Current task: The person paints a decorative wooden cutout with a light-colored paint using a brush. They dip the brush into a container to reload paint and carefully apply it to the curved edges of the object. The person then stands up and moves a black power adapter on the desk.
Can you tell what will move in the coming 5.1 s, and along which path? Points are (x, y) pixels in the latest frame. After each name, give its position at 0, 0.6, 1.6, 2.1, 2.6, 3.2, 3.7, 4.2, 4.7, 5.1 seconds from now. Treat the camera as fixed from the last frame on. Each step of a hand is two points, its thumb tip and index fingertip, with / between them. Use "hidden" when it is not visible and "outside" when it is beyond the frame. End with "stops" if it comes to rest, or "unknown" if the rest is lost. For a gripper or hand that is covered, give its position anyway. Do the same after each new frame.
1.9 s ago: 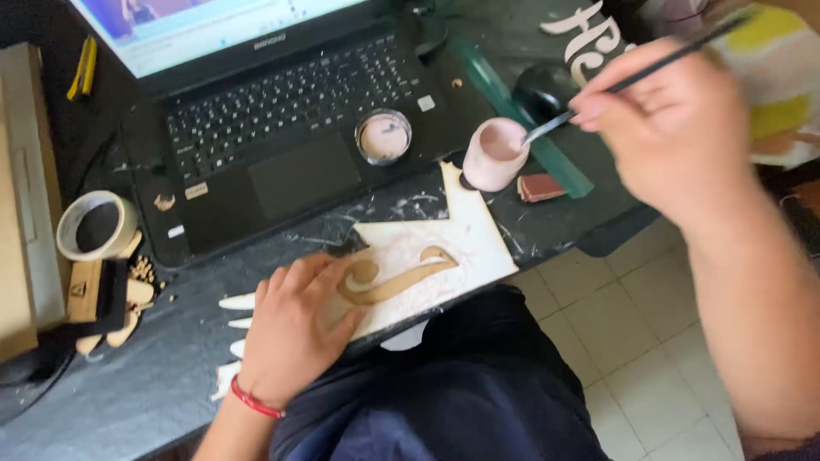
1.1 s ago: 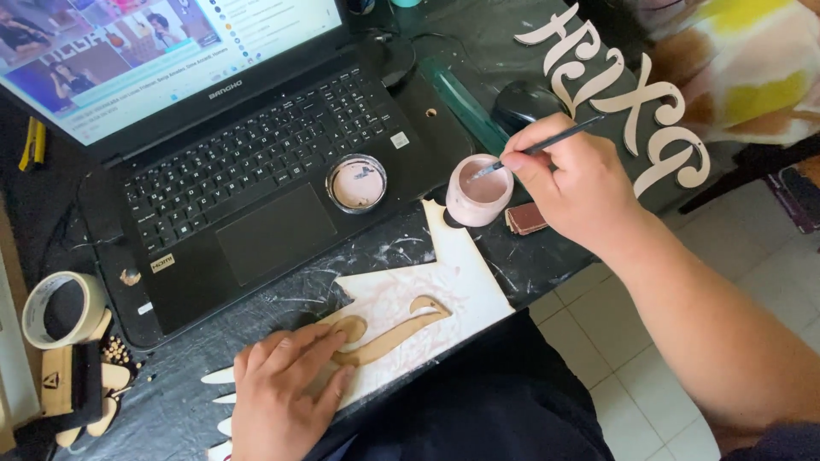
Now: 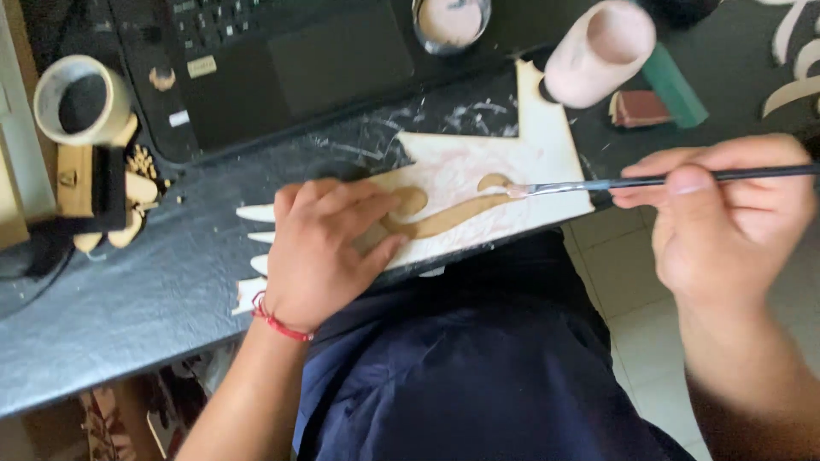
black-handled paintbrush: (666, 181) (578, 193) (591, 166) (735, 19) outside (678, 10) outside (580, 189) (524, 183) (524, 178)
curly wooden letter cutout: (448, 215) (438, 222) (436, 224) (435, 221) (446, 219) (447, 218) (445, 222) (441, 223) (430, 226) (433, 223)
left hand: (403, 238)/(399, 199) (400, 237)/(397, 201) (397, 243)/(387, 196) (398, 243)/(395, 237) (397, 241)/(395, 239) (396, 242)/(398, 238) (401, 241)/(397, 234) (390, 233)/(385, 217) (407, 268)/(402, 253) (416, 290)/(417, 251)
right hand: (682, 166)/(703, 158) (564, 182)/(581, 176) (536, 166)/(541, 170) outside outside (639, 22)/(675, 14) outside (555, 186)/(578, 180) (482, 175)/(498, 180) (485, 171)/(498, 175)

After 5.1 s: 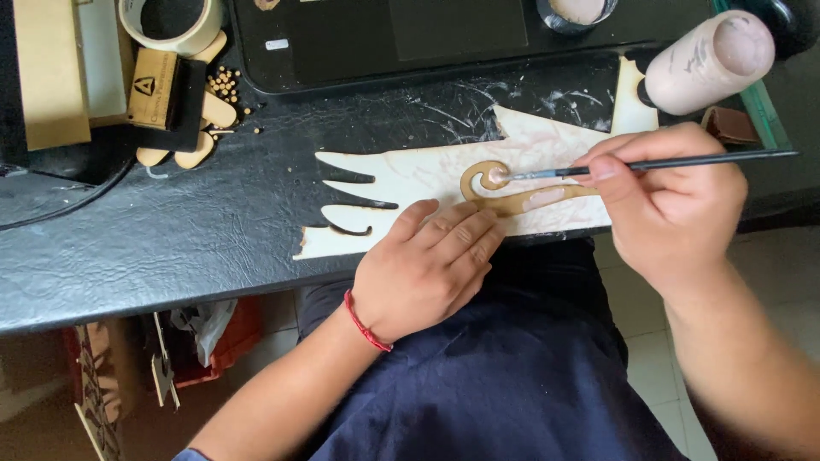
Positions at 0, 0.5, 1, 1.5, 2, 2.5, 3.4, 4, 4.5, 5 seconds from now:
black-handled paintbrush: (643, 165) (646, 159) (722, 172) (672, 197) (676, 184) (691, 176) (689, 158) (720, 150) (695, 172) (662, 181)
left hand: (496, 265)/(504, 225) (487, 251)/(486, 214) (490, 246)/(489, 212) stops
right hand: (598, 153)/(613, 159) (605, 145)/(613, 155) (685, 157)/(710, 160) (616, 187)/(626, 189) (611, 189)/(627, 181) (626, 178)/(648, 181) (627, 163)/(638, 165) (655, 153)/(672, 154) (622, 173)/(637, 180) (595, 177)/(610, 185)

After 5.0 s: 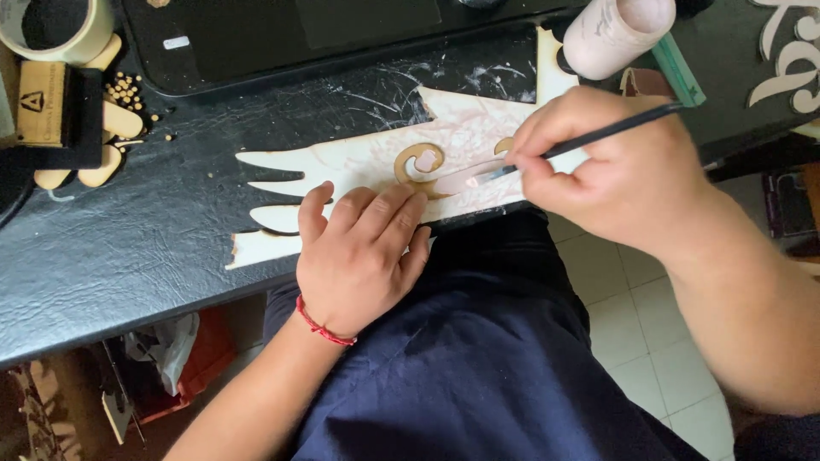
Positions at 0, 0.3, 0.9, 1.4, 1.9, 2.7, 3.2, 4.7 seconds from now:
black-handled paintbrush: (577, 143) (603, 138) (601, 139) (568, 127) (609, 118) (617, 120) (636, 115) (646, 92)
right hand: (517, 147)/(530, 154) (567, 131)/(567, 142) (540, 142)/(555, 145) (542, 127)/(536, 139) (578, 125)/(572, 129) (586, 128)/(583, 133) (610, 126)/(600, 128) (588, 92)/(604, 106)

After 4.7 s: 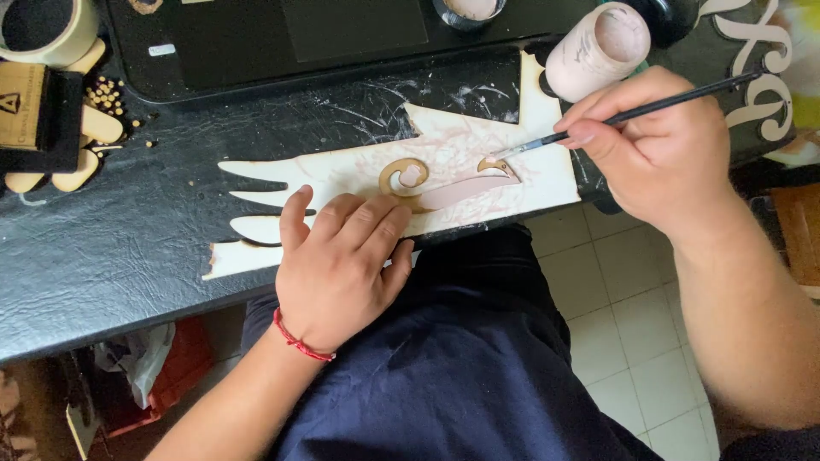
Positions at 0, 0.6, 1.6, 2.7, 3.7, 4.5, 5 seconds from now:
black-handled paintbrush: (621, 118) (640, 113) (640, 123) (650, 128) (639, 134) (632, 134) (628, 157)
right hand: (567, 115)/(582, 129) (584, 112)/(596, 124) (601, 102)/(616, 122) (615, 104)/(631, 126) (598, 113)/(614, 133) (591, 114)/(608, 133) (585, 138)/(603, 153)

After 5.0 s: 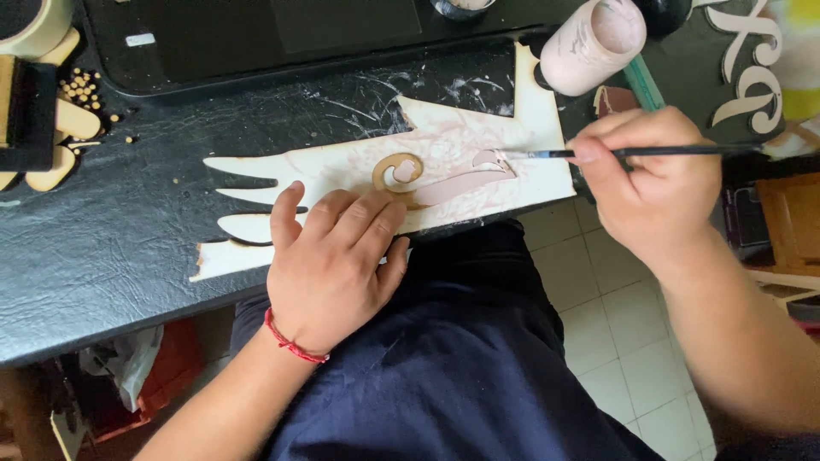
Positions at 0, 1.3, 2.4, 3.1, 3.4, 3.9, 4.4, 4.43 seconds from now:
black-handled paintbrush: (625, 151) (663, 148) (585, 171) (630, 223) (639, 243) (662, 261) (665, 268) (666, 270)
curly wooden letter cutout: (441, 188) (441, 187) (442, 189) (442, 186) (444, 178) (441, 177) (449, 172) (452, 173)
left hand: (405, 235)/(399, 203) (406, 232)/(400, 201) (402, 238)/(396, 209) (389, 209)/(369, 153) (394, 198)/(380, 158) (382, 176)/(386, 140) (499, 198)/(509, 147) (501, 200)/(510, 152)
right hand: (582, 132)/(600, 146) (599, 147)/(618, 144) (574, 169)/(590, 158) (689, 223)/(668, 211) (694, 243)/(674, 235) (724, 266)/(699, 255) (723, 270)/(699, 262) (724, 272)/(700, 263)

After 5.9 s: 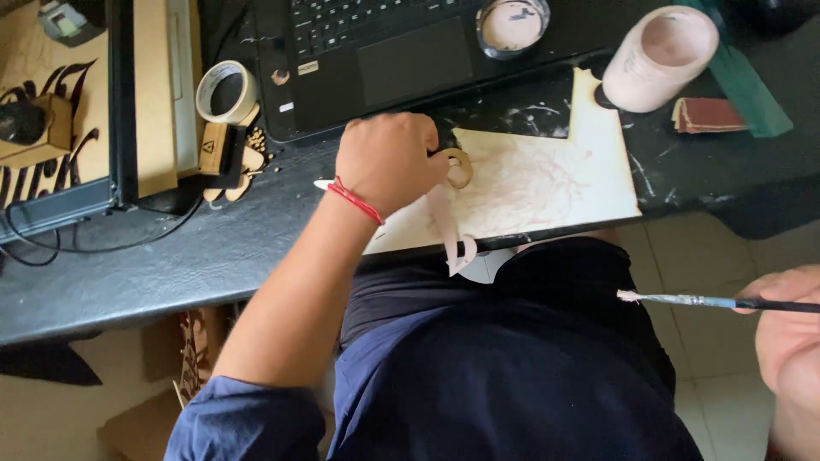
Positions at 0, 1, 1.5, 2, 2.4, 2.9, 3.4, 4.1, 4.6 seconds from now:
black-handled paintbrush: (750, 303) (758, 317) (750, 245) (661, 126) (601, 130) (589, 144) (598, 130) (649, 113) (651, 113)
curly wooden letter cutout: (445, 211) (530, 188) (505, 192) (493, 197) (486, 200) stops
left hand: (433, 163)/(429, 152) (564, 171)/(546, 166) (433, 237)/(428, 227) (428, 230)/(424, 237) (428, 225)/(427, 230) (432, 223)/(428, 226) (432, 224)/(434, 224) stops
right hand: outside/(788, 295) outside/(791, 308) outside/(805, 250) (591, 148)/(611, 138) (553, 149)/(564, 140) (541, 165)/(551, 152) (550, 150)/(562, 140) (582, 134)/(595, 128) (586, 131)/(603, 128)

